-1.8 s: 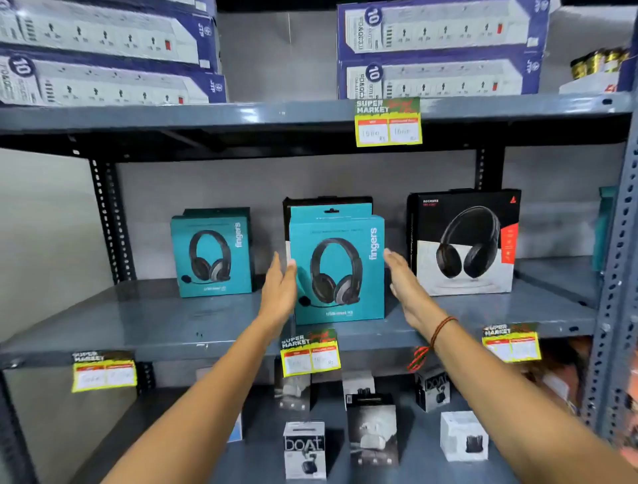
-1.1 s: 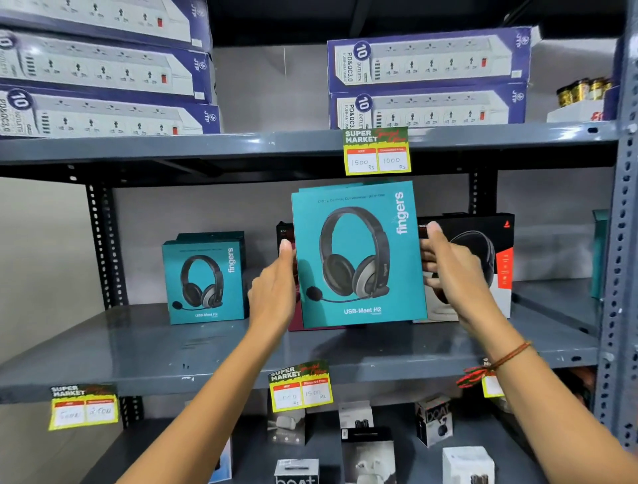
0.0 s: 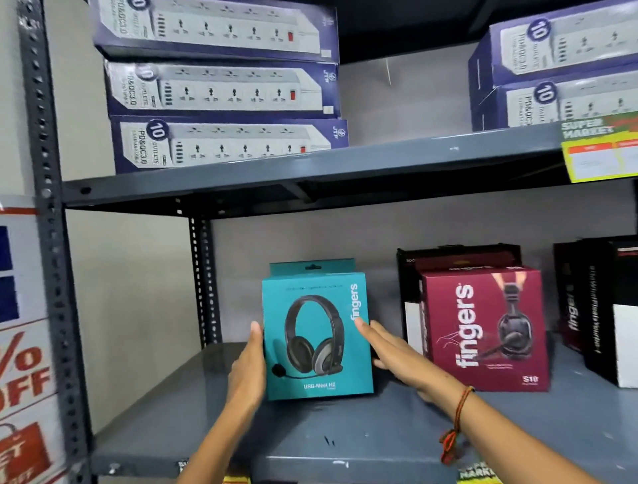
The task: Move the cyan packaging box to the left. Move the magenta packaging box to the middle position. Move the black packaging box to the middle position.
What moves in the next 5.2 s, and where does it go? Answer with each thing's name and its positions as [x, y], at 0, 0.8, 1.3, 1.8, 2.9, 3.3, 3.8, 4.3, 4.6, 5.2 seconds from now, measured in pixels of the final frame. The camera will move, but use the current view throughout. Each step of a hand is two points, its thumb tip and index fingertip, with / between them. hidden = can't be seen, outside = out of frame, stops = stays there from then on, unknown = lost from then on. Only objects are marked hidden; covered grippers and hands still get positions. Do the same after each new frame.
cyan Fingers headset box: [317, 334] [289, 338] stops
magenta Fingers S10 headset box: [484, 329] [484, 329] [487, 329] [532, 297] [364, 357] stops
black Rockerz headphone box: [613, 311] [613, 311] [613, 311] [613, 311] [613, 311] [613, 311] outside outside [619, 299] [502, 317]
left hand: [254, 320]/[267, 330] [389, 253]/[368, 233] [440, 310]/[421, 312] [461, 273]/[474, 290] [421, 322]/[365, 275] [620, 276]/[564, 255] [634, 295]/[591, 295] [625, 279]/[583, 294] [577, 281]/[523, 292] [442, 299]/[414, 315]
right hand: [356, 316]/[356, 312] [482, 247]/[482, 226] [555, 302]/[529, 300] outside/[599, 265] [506, 308]/[480, 285] outside outside outside outside [586, 299]/[543, 291]

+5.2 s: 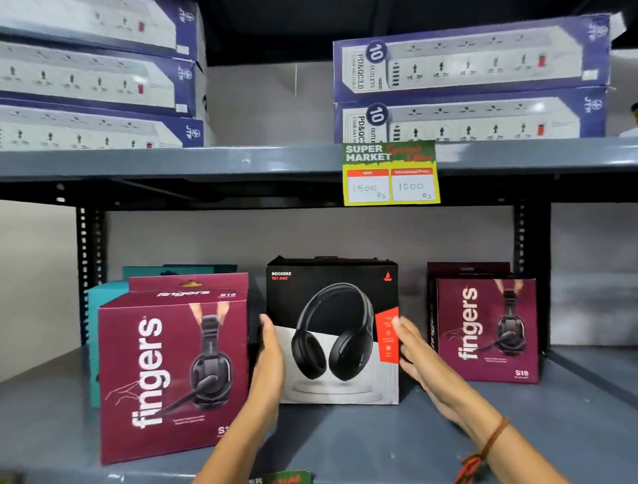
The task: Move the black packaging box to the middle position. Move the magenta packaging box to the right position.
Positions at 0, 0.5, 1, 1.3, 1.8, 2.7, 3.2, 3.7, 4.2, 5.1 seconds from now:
magenta Fingers S10 headset box: [173, 371] [173, 371] [173, 371] [189, 367] [286, 333] [534, 343] [509, 345] [494, 344] stops
black Rockerz headphone box: [333, 332] [359, 330] stops
left hand: [268, 311]/[265, 324] [271, 256]/[235, 224] [61, 351]/[63, 339] [98, 362]/[139, 362] [185, 325]/[236, 352] [494, 330]/[460, 313] [493, 343]/[447, 317] [502, 411]/[442, 347] [495, 393]/[452, 346] [417, 342]/[386, 285]
right hand: [391, 320]/[386, 309] [381, 268]/[394, 242] [244, 348]/[265, 320] [240, 357]/[248, 329] [361, 318]/[347, 303] [615, 327]/[575, 318] [561, 348]/[547, 322] [541, 405]/[530, 334] [530, 385]/[512, 353] [469, 330]/[545, 260]

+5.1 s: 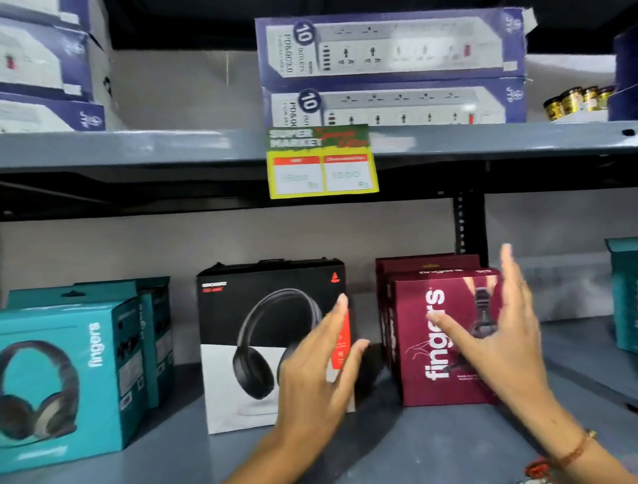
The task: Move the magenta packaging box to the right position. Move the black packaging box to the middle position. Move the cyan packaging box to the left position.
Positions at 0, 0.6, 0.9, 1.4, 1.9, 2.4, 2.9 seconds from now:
cyan Fingers headset box: [65, 379] [65, 379] [65, 379] [65, 379] [65, 379] [110, 381] [132, 374]
black Rockerz headphone box: [271, 344] [270, 345] [264, 343] [266, 346] [256, 346] stops
left hand: [363, 346]/[326, 286] [236, 386]/[235, 348] [233, 383]/[237, 353] [239, 386]/[237, 361] [150, 382]/[103, 302] [6, 415]/[28, 373] [26, 410]/[62, 384]
right hand: [415, 327]/[482, 248] [303, 371]/[308, 349] [292, 368]/[303, 343] [294, 370]/[304, 358] [216, 347]/[279, 267] [60, 404]/[125, 348] [74, 408]/[115, 368]

